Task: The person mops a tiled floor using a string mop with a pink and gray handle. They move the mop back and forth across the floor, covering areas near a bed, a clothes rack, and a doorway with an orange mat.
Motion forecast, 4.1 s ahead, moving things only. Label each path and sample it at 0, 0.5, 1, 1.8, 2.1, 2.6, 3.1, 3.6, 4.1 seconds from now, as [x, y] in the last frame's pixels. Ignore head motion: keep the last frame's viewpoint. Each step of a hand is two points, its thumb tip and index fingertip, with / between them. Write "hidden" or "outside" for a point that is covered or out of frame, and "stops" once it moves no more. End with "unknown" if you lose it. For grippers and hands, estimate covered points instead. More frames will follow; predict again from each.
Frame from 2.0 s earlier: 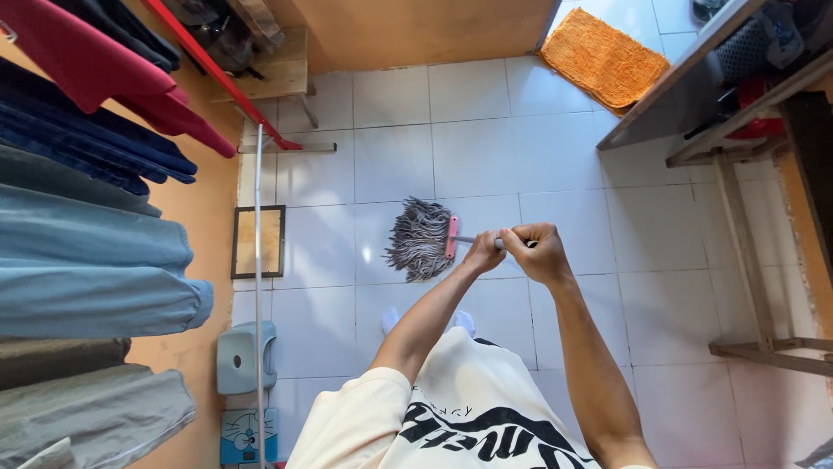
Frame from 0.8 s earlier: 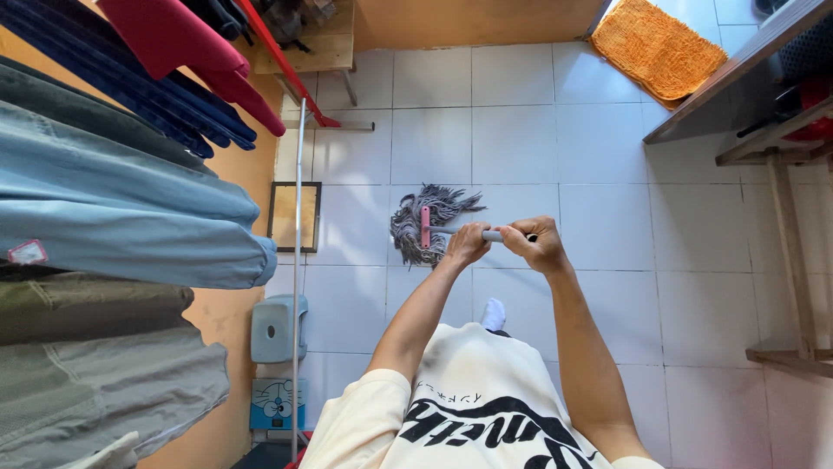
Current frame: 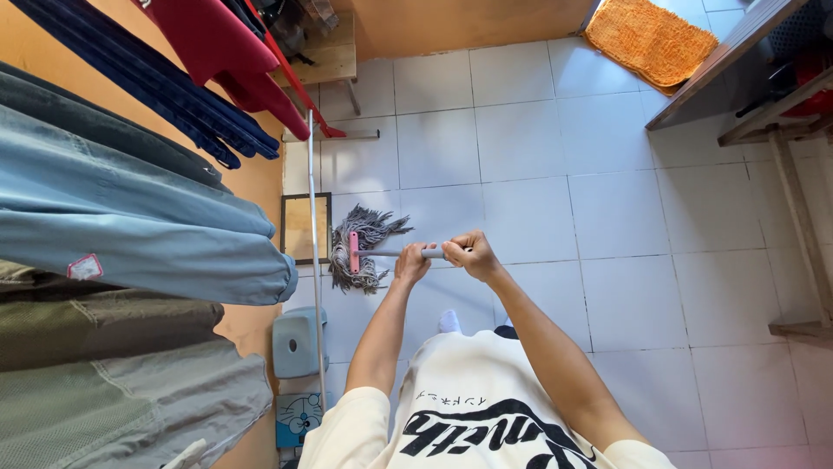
string mop with pink and gray handle: [368, 253] [396, 253] [476, 240] [585, 240] [564, 248] [480, 271] [387, 294] [386, 311] [476, 305]
left hand: [430, 252]/[427, 256] [447, 251]/[447, 256] [520, 243]/[524, 242] [614, 249]/[610, 248] [593, 255]/[589, 258] [526, 263]/[526, 267] [453, 281]/[451, 284] [451, 287]/[450, 295] [519, 293]/[523, 291]
right hand: [444, 244]/[464, 265] [462, 241]/[480, 262] [550, 222]/[571, 247] [645, 230]/[670, 260] [641, 239]/[667, 267] [556, 258]/[579, 284] [475, 282]/[497, 303] [467, 296]/[488, 321] [542, 295]/[566, 323]

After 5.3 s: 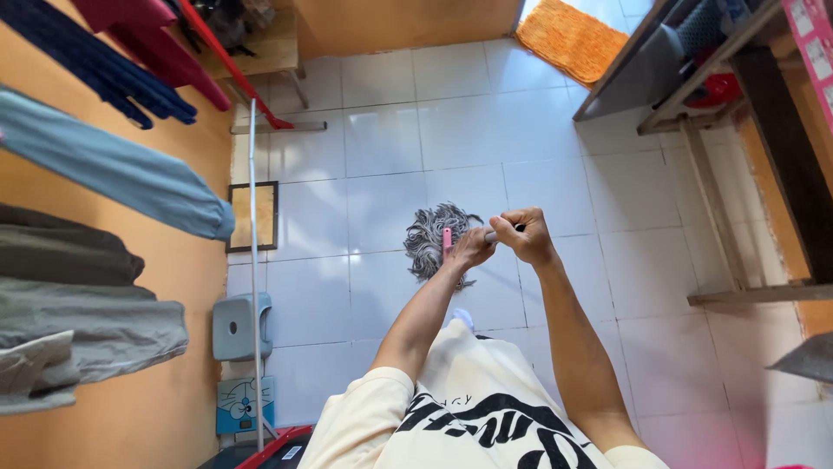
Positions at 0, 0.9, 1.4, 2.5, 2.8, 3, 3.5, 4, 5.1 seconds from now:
string mop with pink and gray handle: [448, 241] [303, 289] [312, 295] [478, 281] [463, 280] [442, 285] [343, 310] [280, 331] [425, 331]
left hand: [492, 241]/[492, 247] [378, 278]/[377, 275] [382, 285]/[382, 287] [504, 284]/[504, 286] [504, 280]/[504, 284] [489, 279]/[487, 286] [409, 296]/[409, 297] [362, 311]/[361, 318] [483, 317]/[487, 317]
right hand: [493, 217]/[511, 244] [362, 270]/[382, 290] [374, 284]/[389, 305] [502, 282]/[525, 310] [499, 288]/[524, 311] [484, 289]/[510, 313] [400, 307]/[427, 328] [348, 332]/[367, 352] [483, 333]/[507, 361]

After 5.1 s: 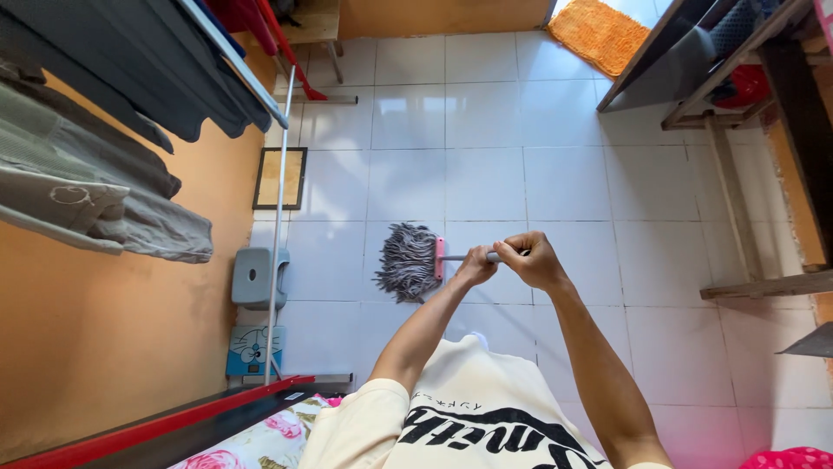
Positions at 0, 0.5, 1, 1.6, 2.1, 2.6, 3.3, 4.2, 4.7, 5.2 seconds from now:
string mop with pink and gray handle: [440, 258] [511, 259] [480, 258] [366, 267] [309, 281] [339, 282] [478, 300] [456, 303] [355, 307] [312, 314]
left hand: [495, 261]/[499, 262] [550, 268]/[548, 269] [516, 266]/[511, 272] [427, 260]/[424, 269] [386, 275]/[382, 286] [417, 282]/[411, 290] [530, 301]/[531, 303] [513, 303]/[508, 307] [430, 303]/[425, 313] [389, 310]/[383, 320]
right hand: [498, 245]/[518, 271] [542, 253]/[565, 279] [512, 259]/[534, 282] [416, 258]/[438, 281] [375, 285]/[389, 305] [413, 290]/[429, 312] [547, 303]/[570, 331] [533, 313]/[557, 344] [429, 322]/[450, 349] [377, 326]/[396, 353]

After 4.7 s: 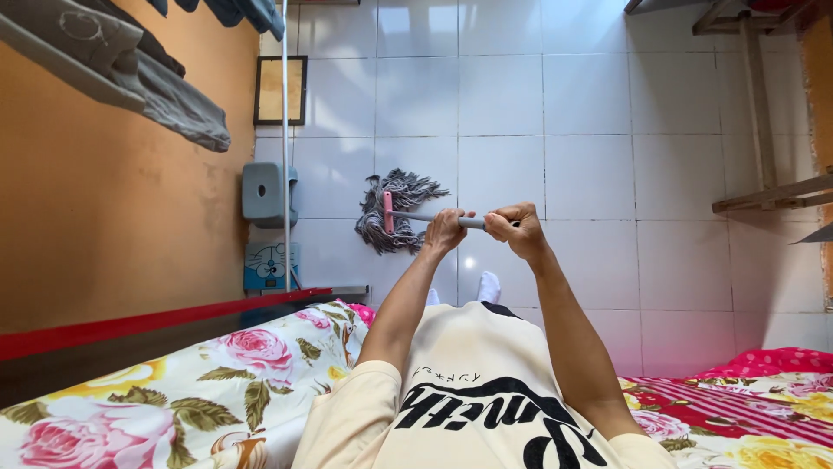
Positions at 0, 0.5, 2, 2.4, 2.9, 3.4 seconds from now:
string mop with pink and gray handle: [400, 214] [355, 223] [556, 238] [481, 242] [409, 245] [447, 250]
left hand: [469, 213]/[463, 226] [425, 224]/[419, 234] [588, 262]/[582, 258] [539, 248]/[529, 259] [472, 249]/[459, 263] [507, 258]/[505, 262]
right hand: [487, 214]/[509, 240] [430, 224]/[451, 248] [616, 255]/[641, 286] [571, 260]/[596, 291] [489, 268]/[507, 292] [533, 264]/[553, 291]

